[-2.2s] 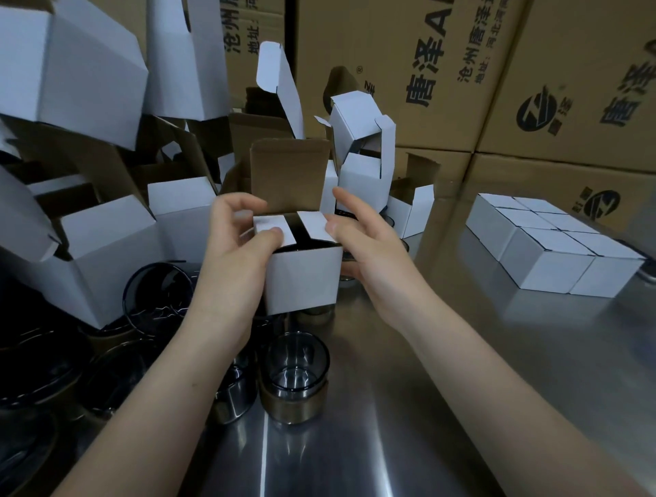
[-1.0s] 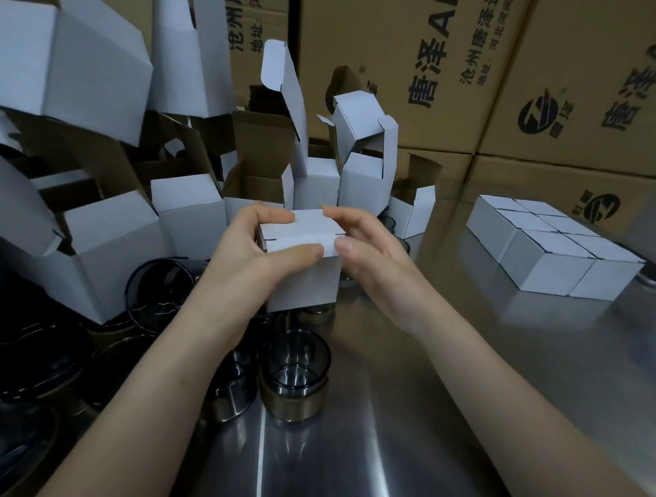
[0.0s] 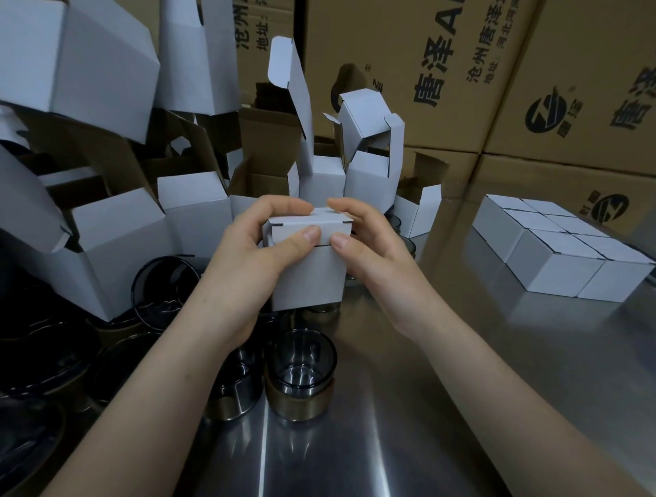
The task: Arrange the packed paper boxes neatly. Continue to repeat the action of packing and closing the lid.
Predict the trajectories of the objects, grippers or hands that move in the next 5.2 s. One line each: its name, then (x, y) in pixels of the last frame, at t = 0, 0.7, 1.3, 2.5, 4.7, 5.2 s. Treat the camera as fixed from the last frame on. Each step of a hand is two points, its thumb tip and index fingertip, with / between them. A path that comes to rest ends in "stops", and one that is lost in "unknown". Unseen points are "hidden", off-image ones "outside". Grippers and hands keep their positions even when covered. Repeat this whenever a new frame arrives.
left hand: (328, 232)/(316, 212) (301, 217)/(320, 218) (302, 231)/(318, 219) (308, 225)/(305, 194) unknown
right hand: (332, 236)/(323, 205) (342, 221)/(318, 220) (336, 230)/(317, 222) (305, 276)/(313, 222) unknown

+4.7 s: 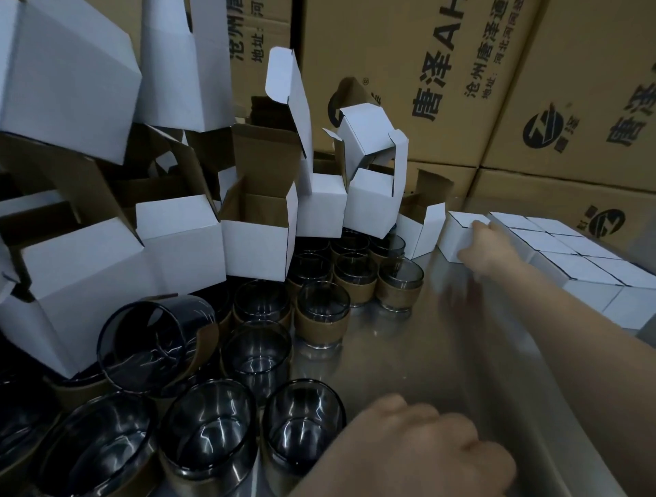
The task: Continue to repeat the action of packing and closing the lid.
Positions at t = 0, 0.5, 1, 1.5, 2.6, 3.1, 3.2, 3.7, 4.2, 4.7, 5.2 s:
small white cardboard box: (421, 227) (421, 227) hidden hidden (358, 297) (334, 288) (332, 287) (337, 291) (332, 293) stops
glass cup with brown sleeve: (400, 284) (400, 284) (400, 284) (400, 284) (400, 284) (400, 284) (400, 284) (397, 285) (409, 251) (411, 194) (333, 231)

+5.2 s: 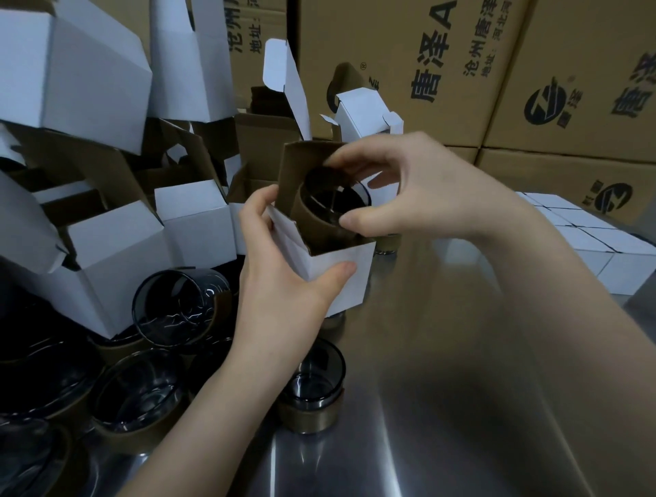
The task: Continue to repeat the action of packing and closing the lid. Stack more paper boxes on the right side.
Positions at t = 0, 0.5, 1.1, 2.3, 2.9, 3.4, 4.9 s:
small white cardboard box: (328, 258) (330, 263) (344, 262) (316, 258) (317, 268) stops
glass cup with brown sleeve: (331, 208) (328, 234) (349, 243) (315, 237) (316, 239) hidden hidden
left hand: (358, 264)/(289, 184) (360, 270)/(302, 188) (372, 282)/(329, 194) (341, 254)/(293, 173) (308, 232)/(310, 199) (311, 232)/(311, 199) (296, 226)/(278, 196)
right hand: (344, 216)/(319, 169) (325, 252)/(326, 204) (333, 272)/(332, 238) (338, 200)/(348, 175) (330, 220)/(330, 176) (358, 210)/(332, 221) (345, 228)/(313, 226)

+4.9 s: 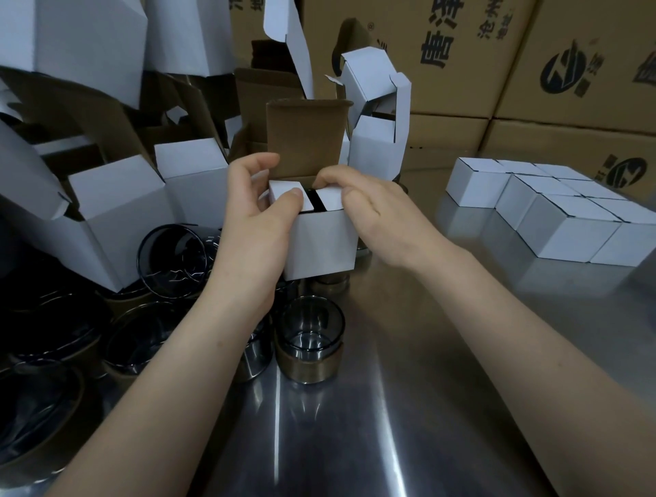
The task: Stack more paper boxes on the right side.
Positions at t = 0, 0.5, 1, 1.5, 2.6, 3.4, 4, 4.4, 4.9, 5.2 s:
small white cardboard box: (318, 229) (317, 226) (318, 226) (317, 224) (321, 226) (320, 224) (302, 196) (322, 162) (469, 180) (479, 200)
left hand: (297, 185)/(280, 152) (298, 185)/(261, 126) (282, 188)/(299, 181) (331, 206)/(304, 171) (312, 191)/(318, 187) (313, 198)/(311, 175) (321, 181)/(290, 159) (339, 177)/(295, 139) (338, 206)/(349, 195) (338, 214)/(353, 207)
right hand: (347, 188)/(315, 188) (337, 186)/(345, 150) (337, 181)/(310, 164) (343, 203)/(325, 166) (342, 184)/(320, 182) (340, 196)/(314, 187) (319, 213)/(318, 167) (324, 202)/(351, 147) (463, 179)/(494, 155) (471, 203)/(498, 186)

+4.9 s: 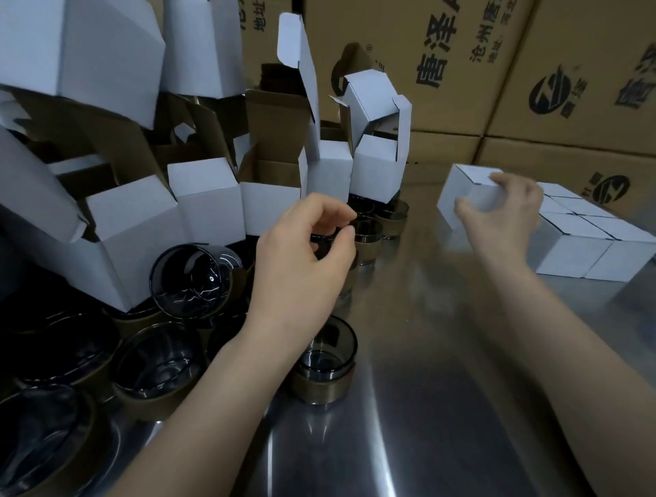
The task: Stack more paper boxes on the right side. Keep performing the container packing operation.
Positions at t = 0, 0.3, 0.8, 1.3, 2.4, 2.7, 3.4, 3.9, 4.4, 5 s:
small white cardboard box: (473, 200) (479, 218) (479, 214) (475, 208) (488, 212) stops
small white cardboard box: (309, 84) (309, 84) (309, 84) (309, 84) (317, 105) (338, 88) (388, 105) (368, 236) (335, 262) (323, 262)
left hand: (350, 226)/(361, 216) (349, 234)/(365, 228) (349, 238)/(365, 232) (398, 283)/(401, 286) (387, 277)/(393, 281) (373, 257)/(384, 253) (342, 216)/(326, 182) (333, 186)/(317, 142) (346, 214)/(321, 177) (274, 196)/(275, 190)
right hand: (464, 198)/(492, 175) (469, 220)/(495, 204) (477, 220)/(504, 211) (474, 225)/(497, 199) (319, 106)/(354, 69) (368, 84)/(408, 43) (486, 111)/(491, 76) (411, 152)/(387, 133) (354, 193)/(337, 171) (382, 206)/(371, 197)

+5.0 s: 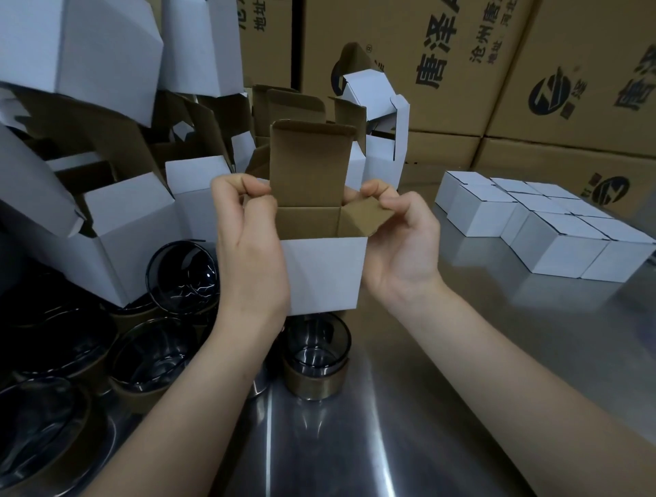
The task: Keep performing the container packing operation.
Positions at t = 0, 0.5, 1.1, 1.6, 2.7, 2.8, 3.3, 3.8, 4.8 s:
small white cardboard box: (318, 259) (306, 217) (280, 197) (285, 208) (307, 247) (307, 247) (307, 251) (306, 252) (316, 248)
glass cup with brown sleeve: (315, 356) (315, 356) (314, 355) (331, 315) (313, 184) (311, 191) (308, 215) (308, 220) (320, 227)
left hand: (270, 194)/(270, 188) (249, 167)/(247, 173) (251, 151)/(218, 149) (263, 161)/(240, 149) (268, 170)/(272, 156) (270, 172)/(273, 157) (272, 174)/(276, 155) (264, 177)/(273, 158) (299, 198)/(279, 153)
right hand: (377, 204)/(367, 195) (389, 176)/(365, 185) (326, 382)/(309, 309) (355, 331)/(315, 277) (330, 208)/(290, 131) (327, 212)/(281, 146) (318, 225)/(270, 203) (323, 223)/(276, 225) (338, 199)/(316, 190)

